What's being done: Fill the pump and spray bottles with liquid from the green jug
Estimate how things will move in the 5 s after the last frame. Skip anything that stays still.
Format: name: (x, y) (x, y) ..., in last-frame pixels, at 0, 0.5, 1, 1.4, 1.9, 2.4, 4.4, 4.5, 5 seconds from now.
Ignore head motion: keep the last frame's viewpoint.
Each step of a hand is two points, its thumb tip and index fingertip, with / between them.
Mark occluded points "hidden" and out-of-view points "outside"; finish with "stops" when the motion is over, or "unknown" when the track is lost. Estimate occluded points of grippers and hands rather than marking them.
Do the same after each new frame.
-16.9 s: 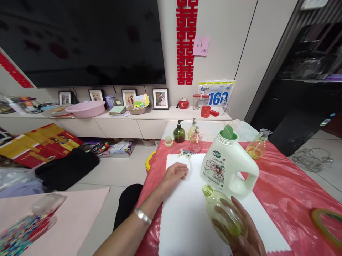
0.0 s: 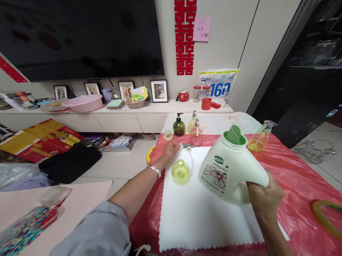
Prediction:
pale green detergent jug: (229, 169) (229, 169) (230, 170) (230, 168) (211, 171) stops
translucent yellow spray bottle body: (181, 172) (181, 172) (181, 172) (181, 172) (181, 172) (181, 172) (191, 199) stops
grey and green trigger spray head with tube: (185, 146) (182, 143) (166, 132) (146, 119) (153, 160) (205, 218) (260, 195) (248, 192) (206, 184)
right hand: (250, 177)/(252, 171) (249, 176)/(252, 171) (250, 177)/(252, 170) (250, 176)/(252, 171) (240, 211)/(246, 182) (204, 233)/(207, 211) (237, 207)/(258, 190) (229, 203)/(245, 187) (202, 192)/(206, 182)

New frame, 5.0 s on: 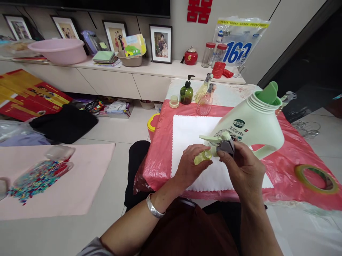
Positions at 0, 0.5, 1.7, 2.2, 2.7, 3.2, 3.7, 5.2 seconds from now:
translucent yellow spray bottle body: (200, 157) (201, 156) (194, 156) (196, 157) (197, 160) (196, 160) (195, 160) (192, 157)
grey and green trigger spray head with tube: (224, 145) (215, 146) (205, 142) (204, 144) (202, 142) stops
left hand: (214, 160)/(211, 149) (213, 158)/(211, 149) (204, 157)/(199, 146) (202, 151)/(199, 147) (198, 150)/(199, 147) (197, 150)/(197, 146) (196, 151)/(198, 145) (201, 154)/(199, 145)
right hand: (219, 151)/(223, 143) (211, 151)/(212, 144) (204, 148)/(203, 145) (202, 149)/(201, 144) (201, 151)/(200, 147) (199, 151)/(199, 146) (197, 152)/(199, 147) (204, 153)/(197, 146)

